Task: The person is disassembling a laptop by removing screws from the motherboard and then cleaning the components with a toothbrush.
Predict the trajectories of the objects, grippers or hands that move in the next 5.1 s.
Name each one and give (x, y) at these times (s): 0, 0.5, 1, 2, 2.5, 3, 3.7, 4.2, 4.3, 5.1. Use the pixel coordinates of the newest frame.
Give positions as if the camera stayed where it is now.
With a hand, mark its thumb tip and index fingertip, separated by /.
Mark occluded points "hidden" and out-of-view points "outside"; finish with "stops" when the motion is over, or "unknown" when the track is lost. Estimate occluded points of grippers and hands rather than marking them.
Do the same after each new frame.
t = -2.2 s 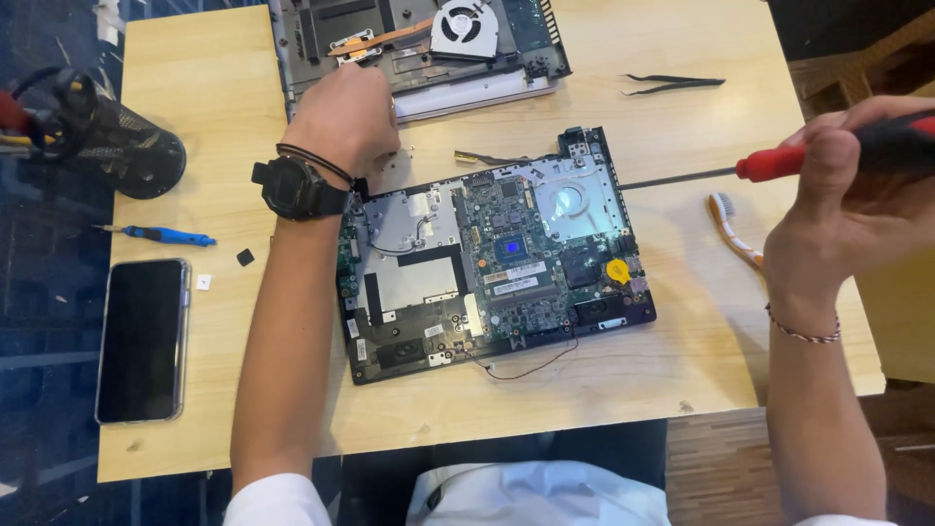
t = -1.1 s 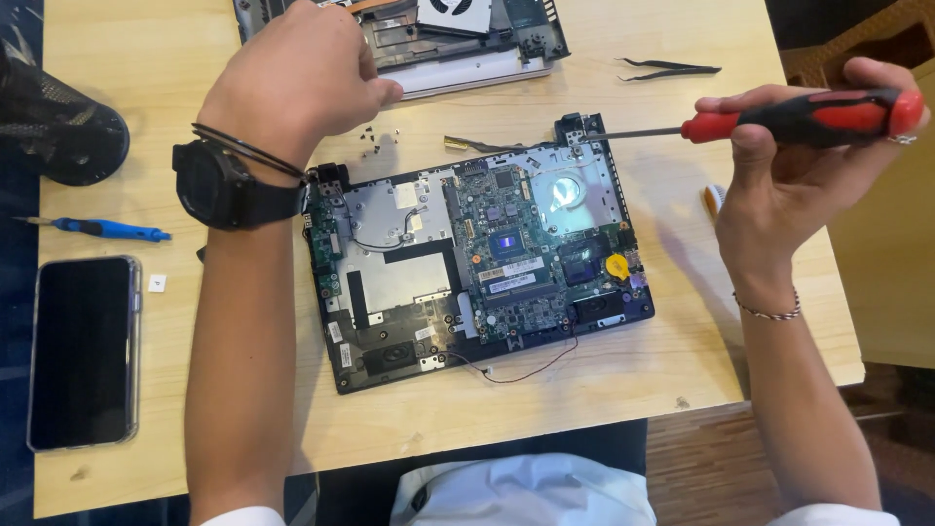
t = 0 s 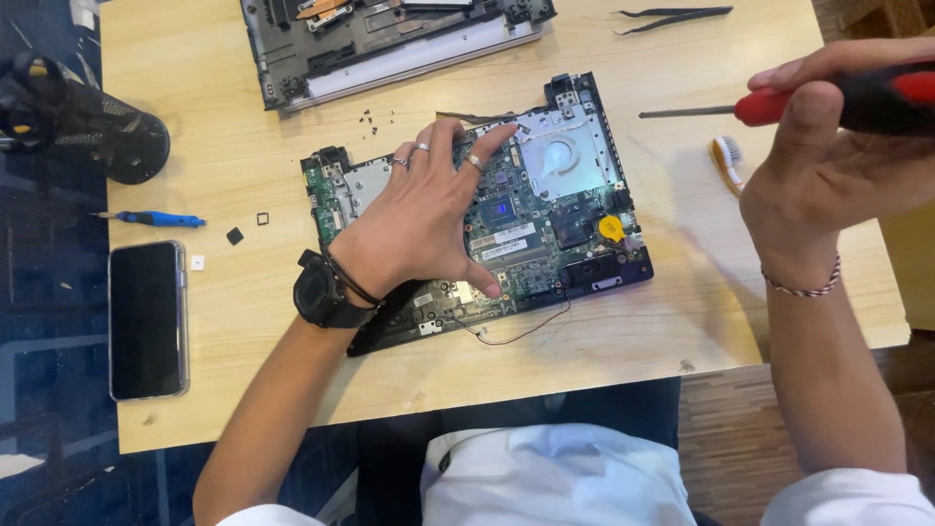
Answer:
red and black screwdriver: (789, 105) (807, 114) (689, 132) (668, 136) (586, 141) (574, 117) (556, 145) (576, 120) (573, 126) (568, 128)
left hand: (501, 302)/(511, 125) (501, 292)/(506, 136) (503, 287)/(496, 159) (503, 284)/(495, 159) (557, 213)/(571, 164) (567, 183)/(543, 187) (554, 188)/(549, 193) (567, 179)/(579, 174) (564, 178)/(575, 177) (570, 178)/(571, 171)
right hand: (820, 72)/(802, 72) (807, 79)/outside (691, 120)/(763, 52) (672, 128)/(738, 55) (566, 157)/(569, 56) (545, 152)/(568, 46) (552, 189)/(607, 98) (608, 112)/(637, 30) (569, 135)/(622, 36) (597, 142)/(633, 44)

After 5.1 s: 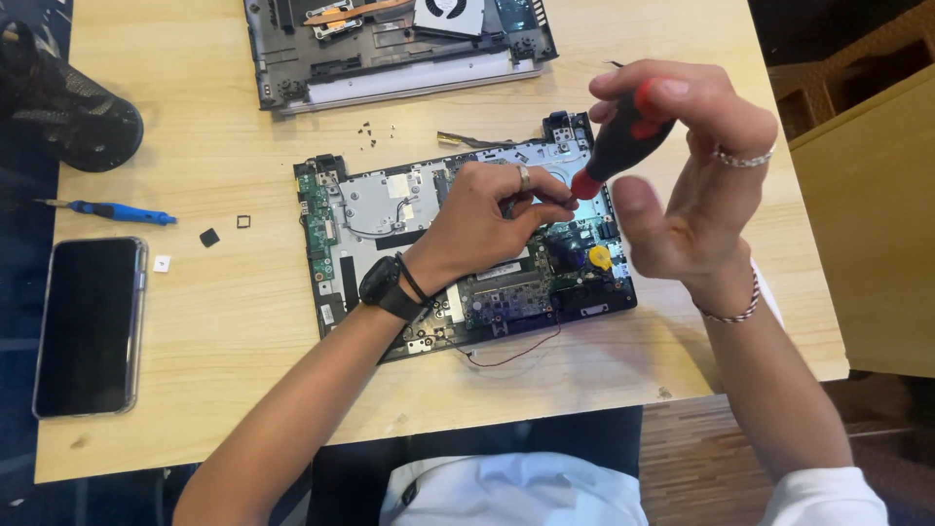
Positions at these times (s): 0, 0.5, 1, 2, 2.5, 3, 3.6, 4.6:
red and black screwdriver: (603, 164) (601, 159) (607, 159) (624, 164) (596, 170) (647, 189) (744, 172) (773, 165)
left hand: (570, 211)/(572, 204) (583, 222)/(579, 186) (526, 222)/(465, 121) (584, 209)/(598, 183) (594, 235)/(566, 205) (582, 236)/(578, 203) (552, 226)/(544, 206) (537, 222)/(556, 207)
right hand: (629, 179)/(675, 95) (643, 145)/(684, 78) (627, 144)/(677, 79) (640, 153)/(709, 88) (595, 175)/(687, 108) (600, 185)/(687, 107) (749, 121)/(838, 79) (830, 113)/(896, 64)

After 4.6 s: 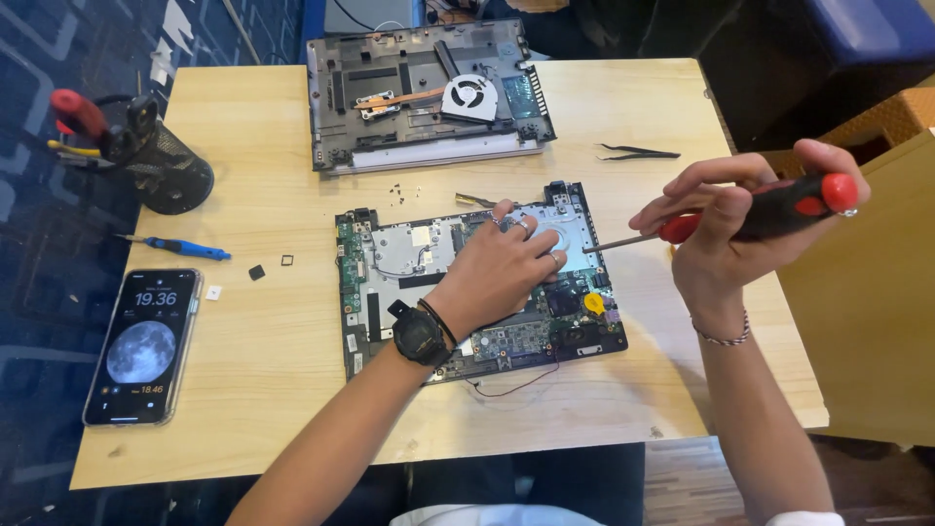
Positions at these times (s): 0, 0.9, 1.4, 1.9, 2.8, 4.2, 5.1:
red and black screwdriver: (707, 222) (708, 220) (697, 222) (704, 221) (718, 223) (712, 240) (688, 235)
left hand: (538, 273)/(555, 261) (533, 275)/(556, 264) (549, 273)/(562, 266) (527, 283)/(562, 260) (545, 275)/(563, 259) (407, 182)/(397, 177) (458, 235)/(477, 209)
right hand: (737, 187)/(779, 157) (733, 180)/(775, 156) (717, 178)/(760, 159) (725, 180)/(767, 160) (740, 181)/(783, 165) (793, 221)/(758, 230) (741, 200)/(691, 222)

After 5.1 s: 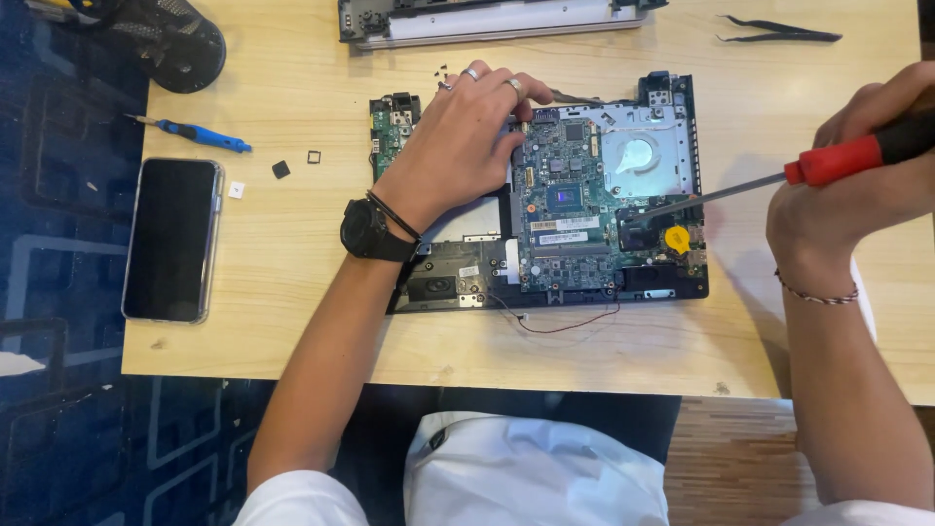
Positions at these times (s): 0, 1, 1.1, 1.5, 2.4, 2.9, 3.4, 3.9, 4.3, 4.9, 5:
red and black screwdriver: (844, 159) (891, 159) (901, 158) (924, 157) (926, 154) (925, 155) (915, 153) (906, 153) (900, 151) outside outside
green laptop motherboard: (581, 216) (581, 216) (581, 216) (581, 216) (581, 216) (581, 216) (581, 216) (581, 216) (581, 216) (593, 215) (600, 211)
left hand: (518, 138)/(546, 104) (580, 305)/(644, 209) (579, 305)/(642, 210) (577, 304)/(648, 194) (580, 303)/(638, 223) (578, 302)/(617, 120) (577, 303)/(622, 126) (567, 313)/(628, 126) (569, 301)/(618, 137) (568, 302)/(612, 147) (571, 303)/(618, 147)
right hand: outside/(852, 140) outside outside outside outside outside outside outside outside outside outside

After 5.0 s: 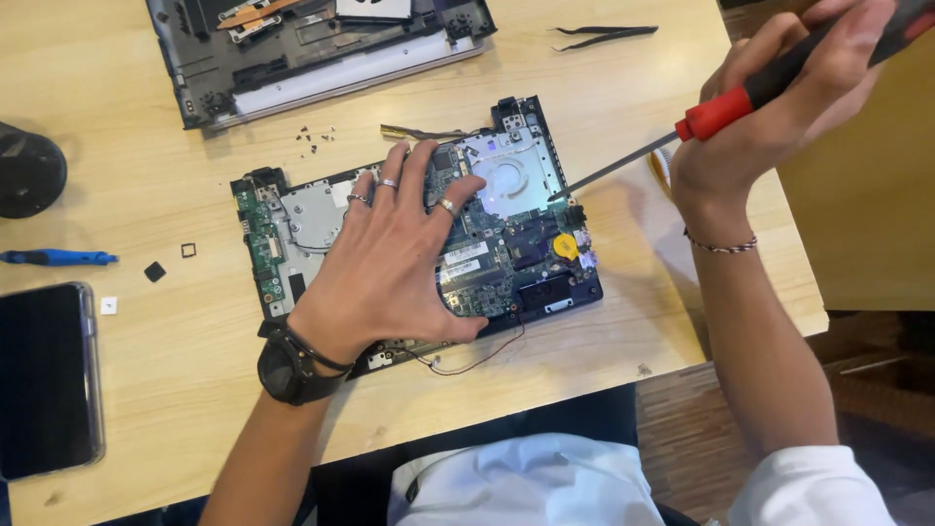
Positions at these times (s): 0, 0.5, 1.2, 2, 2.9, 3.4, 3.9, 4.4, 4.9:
red and black screwdriver: (742, 101) (780, 78) (740, 82) (694, 56) (651, 118) (644, 123) (649, 129) (613, 130) (579, 121)
green laptop motherboard: (476, 244) (432, 175) outside (281, 40) stops
left hand: (479, 335)/(476, 181) (441, 276)/(402, 90) (336, 60)/outside (361, 164)/(323, 85) (343, 192)/(342, 205) (234, 161)/(241, 160) (244, 159)/(256, 169) (245, 155)/(255, 167) (251, 159)/(257, 170)
right hand: (857, 40)/(785, 43) (933, 23)/(827, 6) (871, 11)/(803, 27) outside/(735, 10) (720, 50)/(704, 28) (702, 62)/(655, 99) (690, 73)/(655, 109) (676, 58)/(657, 50) (633, 47)/(620, 41)

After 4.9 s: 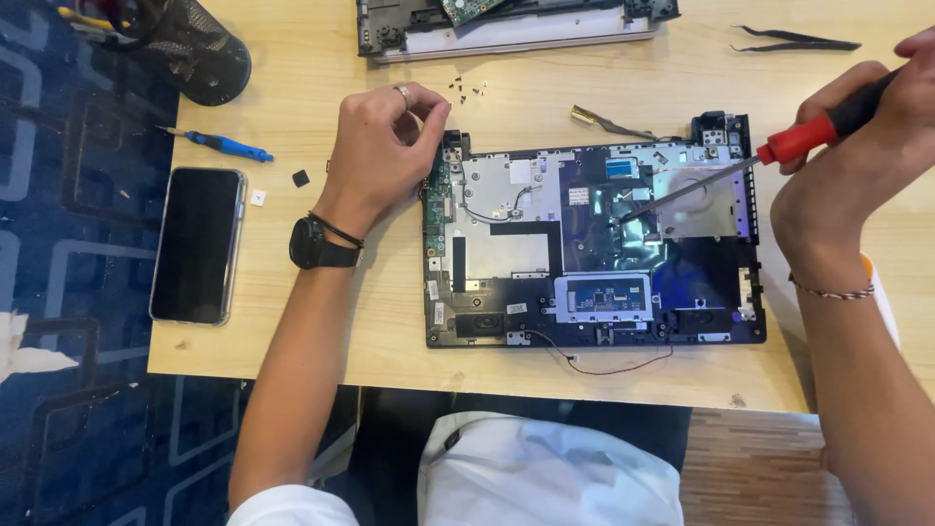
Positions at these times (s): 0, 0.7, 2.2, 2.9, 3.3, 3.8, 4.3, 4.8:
red and black screwdriver: (801, 139) (757, 128) (735, 164) (738, 176) (675, 199) (630, 220) (620, 156) (544, 80)
right hand: (922, 66)/(887, 59) (837, 80)/(842, 75) (790, 101)/(800, 96) (798, 111)/(808, 100) (647, 218)/(709, 102) (634, 234)/(651, 160) (654, 148)/(714, 56) (572, 26)/(577, 15)

